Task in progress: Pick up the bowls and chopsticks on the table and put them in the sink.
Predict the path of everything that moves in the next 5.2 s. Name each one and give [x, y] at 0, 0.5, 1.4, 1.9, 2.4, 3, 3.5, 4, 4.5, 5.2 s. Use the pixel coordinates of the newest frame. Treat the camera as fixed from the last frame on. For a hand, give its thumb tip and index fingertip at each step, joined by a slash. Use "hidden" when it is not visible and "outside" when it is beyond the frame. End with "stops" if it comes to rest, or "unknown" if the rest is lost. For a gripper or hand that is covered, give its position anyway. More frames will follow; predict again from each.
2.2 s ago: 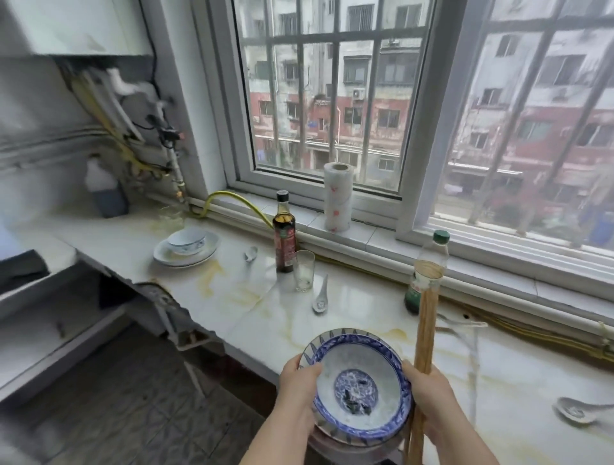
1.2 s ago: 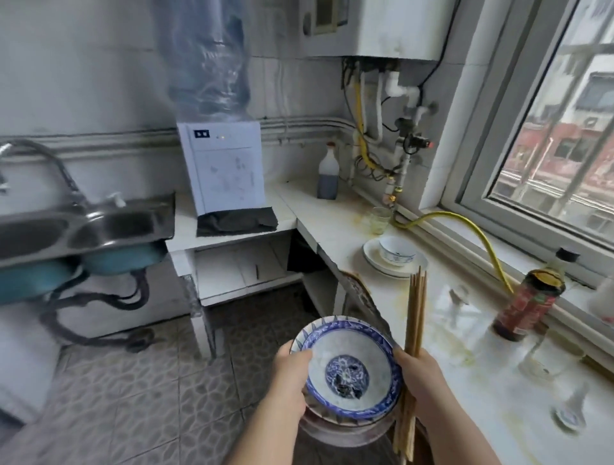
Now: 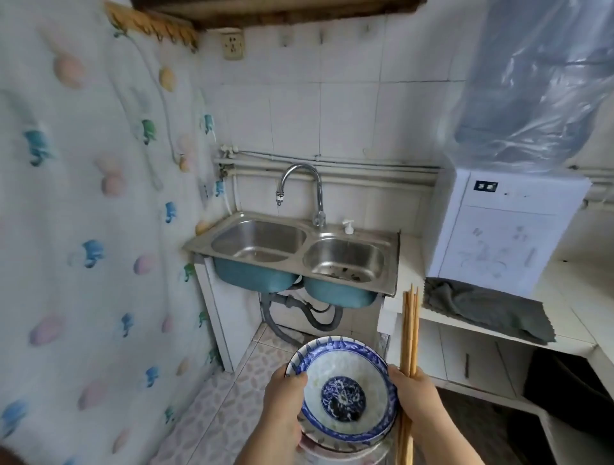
stack of blue-and-white bowls and dishes: [343, 395] [304, 318] [344, 240] [345, 253] [344, 267] [346, 268] [345, 263] stops
bundle of wooden chopsticks: [408, 379] [351, 305] [376, 232] [371, 240] [369, 257] [357, 239] [352, 258] [350, 259] [348, 253] [350, 241]
left hand: [309, 377]/[313, 375] [277, 313]/[283, 305] [325, 242]/[326, 242] [329, 258]/[330, 258] [328, 267]/[328, 267] [331, 267]/[331, 267] [332, 258]/[328, 258] [332, 258]/[327, 257] [341, 244]/[338, 241] [397, 242]/[402, 240]
right hand: [387, 372]/[386, 377] [344, 305]/[342, 310] [367, 234]/[370, 239] [366, 246]/[369, 249] [367, 263]/[368, 265] [356, 249]/[358, 251] [351, 267]/[356, 262] [348, 268]/[353, 263] [343, 265]/[355, 262] [417, 247]/[410, 246]

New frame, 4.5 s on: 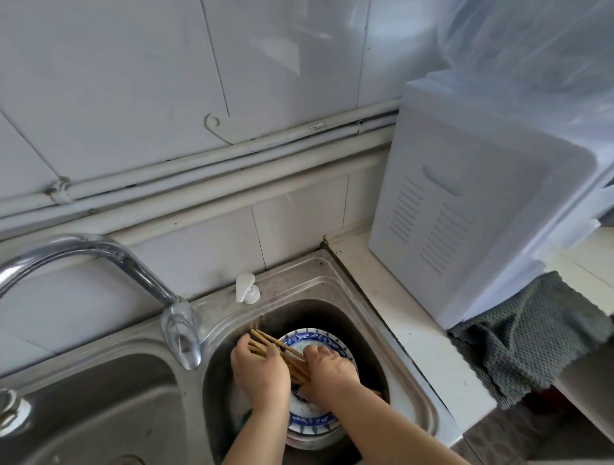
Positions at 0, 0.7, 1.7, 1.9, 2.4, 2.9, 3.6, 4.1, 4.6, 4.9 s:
bundle of wooden chopsticks: [305, 369] [322, 380] hidden hidden hidden hidden hidden hidden hidden hidden
left hand: [268, 344]/[253, 334] [409, 318]/[409, 304] outside outside outside outside outside outside outside outside
right hand: [301, 387]/[307, 352] [451, 312]/[448, 323] outside outside outside outside outside outside unknown

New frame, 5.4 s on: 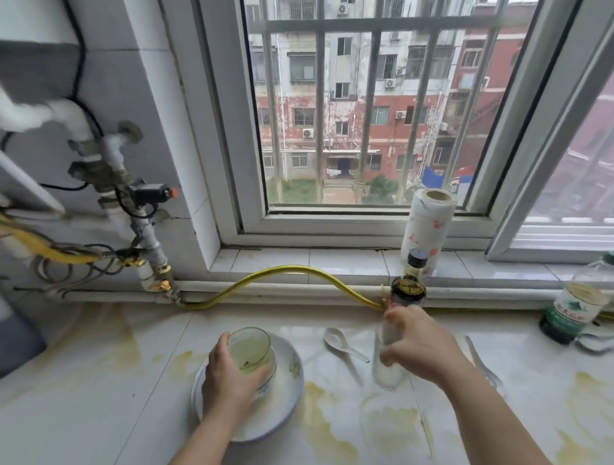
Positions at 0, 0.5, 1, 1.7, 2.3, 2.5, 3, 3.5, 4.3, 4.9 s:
clear drinking glass: [391, 355] [244, 333] [244, 341] stops
plain white soup spoon: [343, 344] [343, 344] [343, 344] [334, 351] [397, 390] [459, 401] outside outside outside [588, 353]
patterned white soup spoon: [486, 372] [486, 372] [486, 372] [486, 372] [486, 372] [486, 372] [486, 372] [492, 385] [527, 344] [572, 358]
left hand: [269, 364]/[226, 332] [258, 361]/[218, 325] [256, 362]/[220, 325] [263, 307]/[259, 279] [355, 382]/[356, 372] [415, 393]/[414, 383] [502, 386]/[501, 369] [491, 371]/[494, 373] [533, 343]/[543, 346] [583, 352]/[590, 357]
right hand: [379, 356]/[380, 320] [229, 332]/[236, 292] [219, 334]/[243, 306] [340, 362]/[340, 350] [401, 412]/[394, 402] [459, 416]/[448, 407] outside outside/[612, 405] outside [599, 346]/[590, 336]

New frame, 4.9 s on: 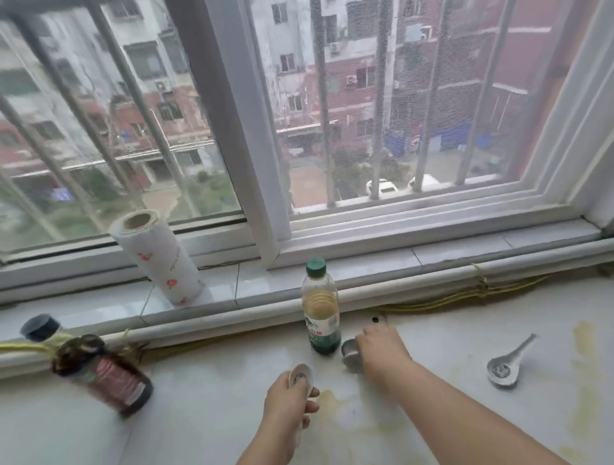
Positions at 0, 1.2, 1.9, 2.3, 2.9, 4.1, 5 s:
plain white soup spoon: [357, 360] [506, 360] outside outside outside outside outside
patterned white soup spoon: [300, 385] [438, 382] [216, 451] outside outside outside outside
grey-white soup spoon: [355, 349] [499, 358] [232, 447] outside outside outside outside
patterned white soup spoon: [508, 365] [497, 367] [227, 454] outside outside outside outside
left hand: [303, 380]/[312, 384] [444, 388]/[451, 386] [209, 440]/[228, 451] outside outside outside outside
right hand: [354, 355]/[358, 340] [520, 359]/[505, 344] [207, 437]/[217, 457] outside outside outside outside

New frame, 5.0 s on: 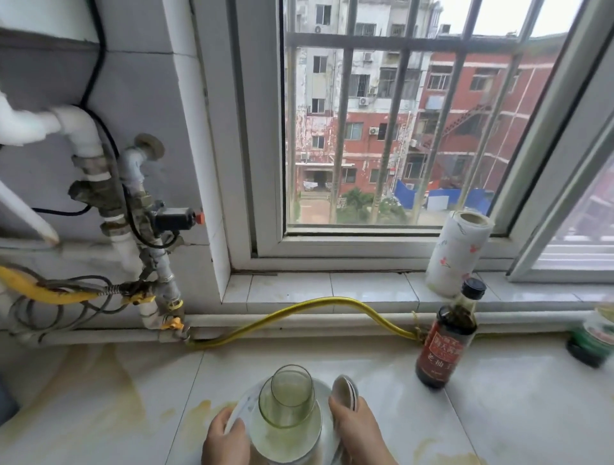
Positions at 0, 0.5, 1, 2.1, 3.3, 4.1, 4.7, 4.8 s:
green glass cup: [287, 409] [297, 418] [308, 429] outside hidden hidden hidden hidden
clear drinking glass: [291, 393] [301, 401] [314, 411] outside hidden hidden hidden hidden
white plates stacked with a small bowl: [286, 436] [297, 447] [310, 459] outside hidden hidden hidden hidden
plain white soup spoon: [343, 403] [356, 407] [370, 412] outside hidden hidden hidden hidden
patterned white soup spoon: [347, 404] [360, 407] [374, 411] outside hidden hidden hidden hidden
grey-white soup spoon: [346, 402] [359, 406] [372, 410] outside hidden hidden hidden hidden
patterned white soup spoon: [349, 404] [362, 407] [376, 411] outside hidden hidden hidden hidden

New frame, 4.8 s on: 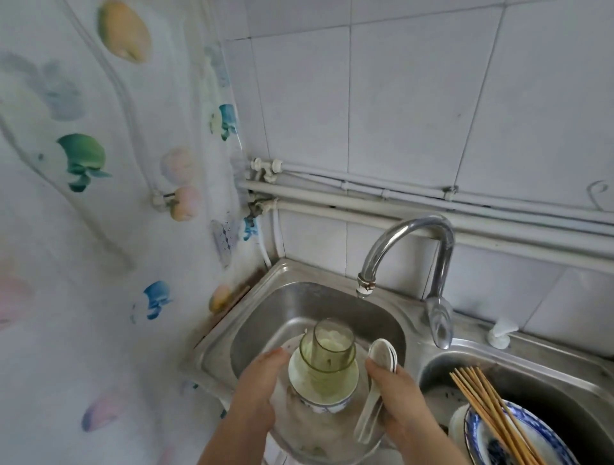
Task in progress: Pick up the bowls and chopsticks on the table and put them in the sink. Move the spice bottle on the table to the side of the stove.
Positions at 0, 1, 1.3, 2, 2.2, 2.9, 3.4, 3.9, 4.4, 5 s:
white plates stacked with a small bowl: [324, 395] [316, 371] [318, 374] [315, 371] [313, 372] [313, 372] [313, 372] [313, 372] [313, 372] hidden
plain white soup spoon: [378, 372] [357, 374] [358, 375] [350, 382] [344, 385] [337, 385] [330, 389] [330, 389] [330, 389] hidden
patterned white soup spoon: [382, 373] [361, 377] [362, 378] [354, 385] [348, 388] [340, 389] [331, 393] [331, 393] [331, 393] hidden
grey-white soup spoon: [381, 371] [360, 375] [361, 376] [353, 383] [347, 386] [339, 387] [331, 391] [331, 391] [331, 391] hidden
patterned white soup spoon: [384, 373] [363, 379] [364, 379] [356, 386] [350, 390] [341, 391] [333, 395] [333, 395] [333, 395] hidden
left hand: [291, 349]/[300, 354] [302, 346]/[305, 344] [303, 348]/[305, 351] [304, 338]/[302, 344] [315, 321]/[318, 327] [318, 329]/[322, 334] [315, 315]/[313, 311] [366, 336]/[360, 328] outside unknown
right hand: [364, 362]/[360, 360] [350, 359]/[355, 366] [350, 360]/[357, 367] [343, 370]/[345, 377] [343, 367]/[349, 381] [333, 372]/[353, 371] [341, 351]/[360, 343] [384, 351]/[400, 346] outside unknown

